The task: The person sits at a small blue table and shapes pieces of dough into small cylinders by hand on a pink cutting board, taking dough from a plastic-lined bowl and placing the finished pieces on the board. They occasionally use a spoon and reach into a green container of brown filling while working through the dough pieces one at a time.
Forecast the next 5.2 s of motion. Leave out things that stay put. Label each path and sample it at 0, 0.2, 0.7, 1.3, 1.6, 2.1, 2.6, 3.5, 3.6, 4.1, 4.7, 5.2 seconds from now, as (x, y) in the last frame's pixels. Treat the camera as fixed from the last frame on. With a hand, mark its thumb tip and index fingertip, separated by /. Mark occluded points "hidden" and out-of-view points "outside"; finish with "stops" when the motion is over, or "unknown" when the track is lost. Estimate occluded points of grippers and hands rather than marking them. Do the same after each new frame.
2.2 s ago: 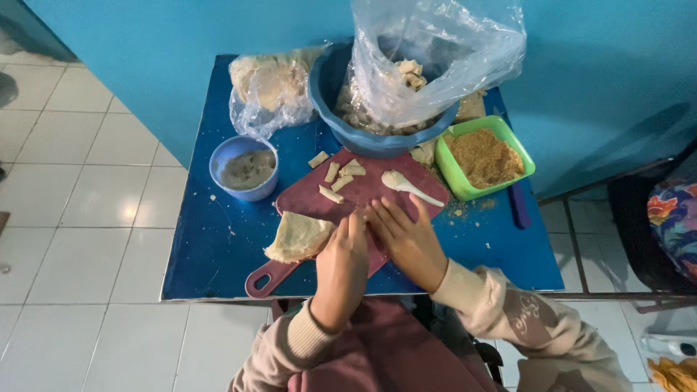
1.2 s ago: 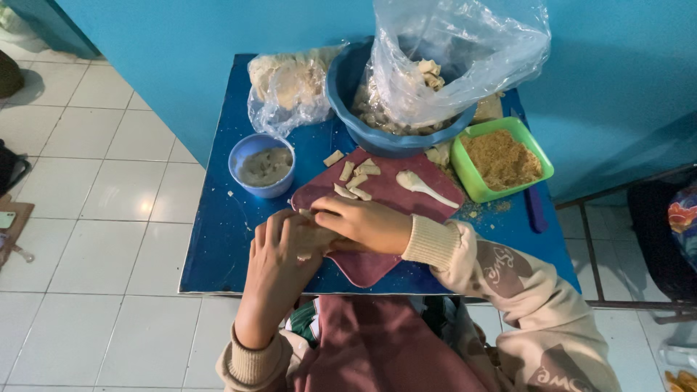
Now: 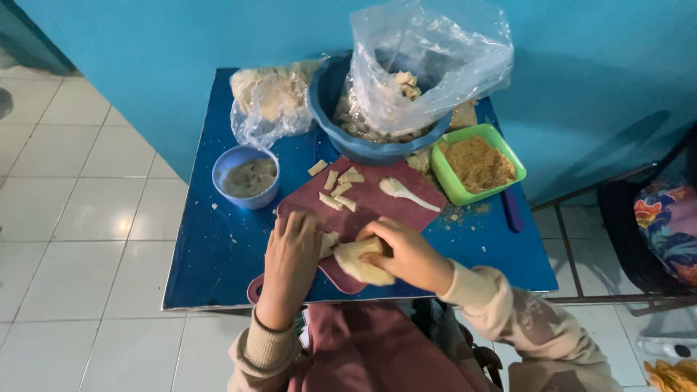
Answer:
stack of thin dough wrappers: (326, 244) (326, 242) (321, 242) (300, 252) (301, 248) (294, 243) (302, 243) (302, 243) (303, 244) (301, 242) (290, 248) (290, 248)
thin dough wrapper: (363, 262) (428, 219) (444, 210) (312, 245) (307, 239) (296, 233) (306, 235) (304, 234) (303, 234) (299, 198) (380, 220) (386, 227)
left hand: (319, 229)/(320, 220) (319, 235)/(321, 227) (327, 256)/(327, 236) (314, 276)/(281, 217) (307, 272)/(297, 239) (300, 264)/(294, 240) (299, 256)/(285, 228) (284, 237)/(273, 228) (286, 237)/(273, 227) (292, 234)/(255, 201) (366, 226)/(369, 215) (366, 239)/(370, 218)
right hand: (367, 256)/(367, 233) (438, 213)/(439, 201) (449, 205)/(453, 195) (313, 236)/(304, 216) (316, 232)/(312, 222) (313, 263)/(312, 246) (317, 214)/(314, 218) (298, 208)/(299, 205) (296, 209)/(294, 206) (294, 186)/(292, 185) (403, 227)/(399, 225) (412, 194)/(411, 174)

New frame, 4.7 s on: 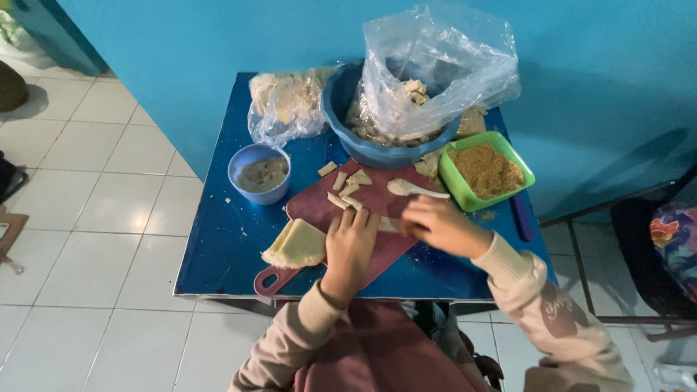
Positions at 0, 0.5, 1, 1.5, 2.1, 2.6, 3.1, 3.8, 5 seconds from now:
white plastic spoon: (412, 189) (409, 193) (396, 201) (395, 204) (391, 199) (385, 197) (389, 195) (392, 220) (413, 185)
thin dough wrapper: (387, 224) (392, 230) (389, 233) stops
left hand: (373, 230)/(376, 219) (372, 242)/(377, 222) (369, 241)/(375, 217) (373, 256)/(372, 228) (376, 259)/(378, 227) (376, 235)/(371, 228) (371, 242)/(371, 224) (373, 261)/(377, 236) (375, 260)/(379, 243)
right hand: (409, 233)/(405, 230) (420, 201)/(420, 182) (406, 213)/(404, 210) (407, 217)/(407, 214) (403, 214)/(400, 209) (395, 213)/(392, 208) (400, 209)/(397, 198) (407, 237)/(395, 231) (423, 207)/(421, 200)

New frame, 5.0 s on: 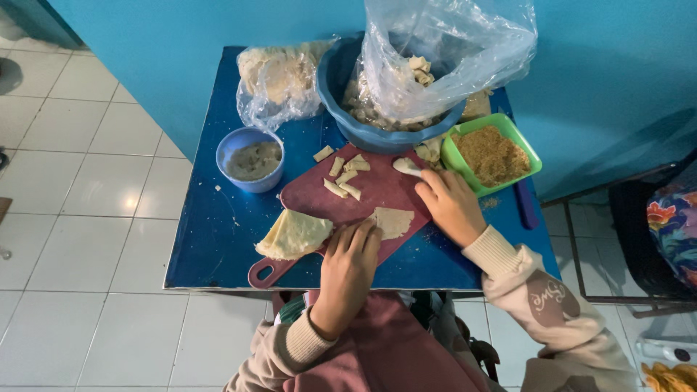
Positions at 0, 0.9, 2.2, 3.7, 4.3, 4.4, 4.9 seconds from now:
left hand: (373, 247)/(377, 229) (360, 231)/(350, 233) (371, 227)/(362, 219) (375, 252)/(384, 231) (375, 245)/(379, 235) (376, 246)/(380, 234) (380, 228)/(372, 227)
right hand: (422, 191)/(420, 184) (471, 168)/(467, 162) (390, 237)/(381, 224) (393, 222)/(393, 216) (395, 237)/(388, 226) (396, 236)/(386, 225) (392, 228)/(388, 221)

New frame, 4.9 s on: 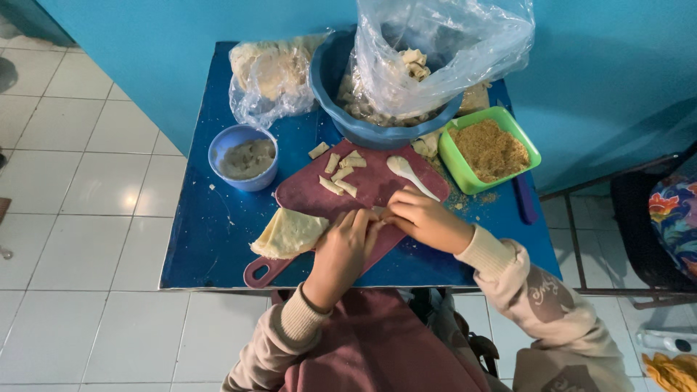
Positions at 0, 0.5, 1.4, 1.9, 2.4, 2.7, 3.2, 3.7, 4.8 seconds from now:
white plastic spoon: (408, 174) (408, 174) (408, 174) (408, 174) (408, 174) (408, 174) (408, 174) (408, 174) (381, 209)
stack of thin dough wrappers: (290, 234) (290, 234) (290, 234) (290, 234) (308, 229) (305, 230) (288, 233) stops
thin dough wrapper: (380, 217) (382, 220) (376, 213) (369, 205) (365, 186) stops
thin dough wrapper: hidden hidden hidden hidden hidden (313, 221) (274, 204) (329, 184) (379, 226)
left hand: (378, 225)/(370, 223) (376, 217)/(372, 211) (368, 234)/(372, 209) (328, 233)/(333, 200) (312, 232)/(308, 220) (297, 223)/(297, 218) (234, 199)/(236, 196) (355, 191)/(346, 181) (378, 252)/(384, 234)
right hand: (390, 224)/(387, 217) (389, 220)/(387, 210) (390, 227)/(380, 209) (385, 217)/(372, 193) (373, 184)/(367, 172) (365, 187)/(354, 178) (342, 244)/(313, 231) (402, 194)/(390, 179) (394, 225)/(382, 213)

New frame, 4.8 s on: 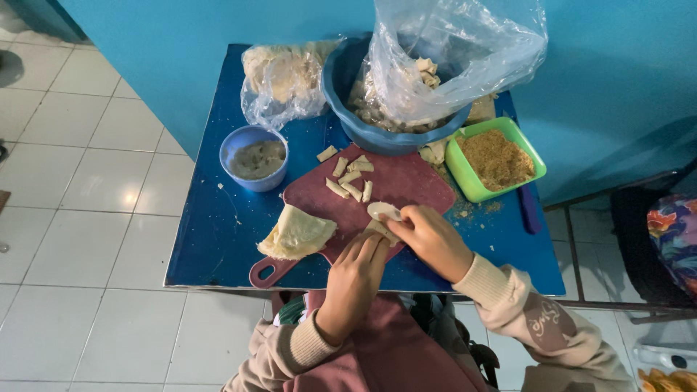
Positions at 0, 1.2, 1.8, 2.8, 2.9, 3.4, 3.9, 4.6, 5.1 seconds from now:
white plastic spoon: (389, 213) (414, 175) (415, 183) stops
left hand: (381, 257)/(387, 239) (374, 257)/(382, 237) (372, 237)/(362, 238) (376, 245)/(364, 229) (378, 244)/(365, 228) (378, 246)/(367, 226) (380, 247)/(373, 232) (379, 253)/(373, 236) (375, 242)/(369, 242)
right hand: (397, 231)/(386, 218) (422, 198)/(416, 188) (481, 177)/(480, 174) (410, 209)/(410, 212) (389, 229)/(386, 224) (386, 239)/(387, 230) (399, 243)/(406, 237) (390, 246)/(387, 238) (388, 242)/(386, 235)

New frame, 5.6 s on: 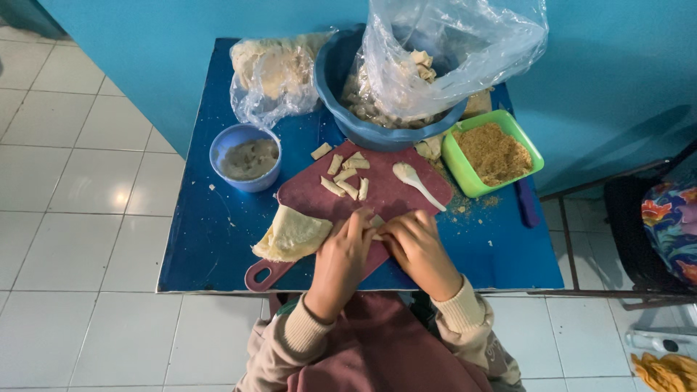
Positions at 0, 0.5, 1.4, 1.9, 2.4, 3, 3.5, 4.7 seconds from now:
white plastic spoon: (415, 182) (415, 182) (415, 182) (415, 182) (415, 182) (415, 182) (415, 182) (399, 216)
green container of brown filling: (492, 152) (492, 152) (492, 152) (492, 152) (496, 167) (505, 208) stops
thin dough wrapper: (377, 229) (379, 231) (371, 214) (369, 191) stops
thin dough wrapper: hidden hidden hidden (306, 223) (306, 224) (305, 224) (278, 209) (388, 236)
left hand: (372, 231)/(369, 213) (375, 241)/(373, 231) (342, 251)/(353, 212) (321, 245)/(313, 216) (315, 247)/(305, 234) (303, 241)/(301, 239) (257, 211)/(256, 208) (378, 259)/(383, 246)
right hand: (385, 242)/(382, 230) (387, 241)/(384, 232) (383, 223)/(375, 193) (403, 202)/(392, 180) (496, 212)/(500, 202) (453, 245)/(466, 240) (327, 266)/(305, 237) (417, 238)/(392, 218)

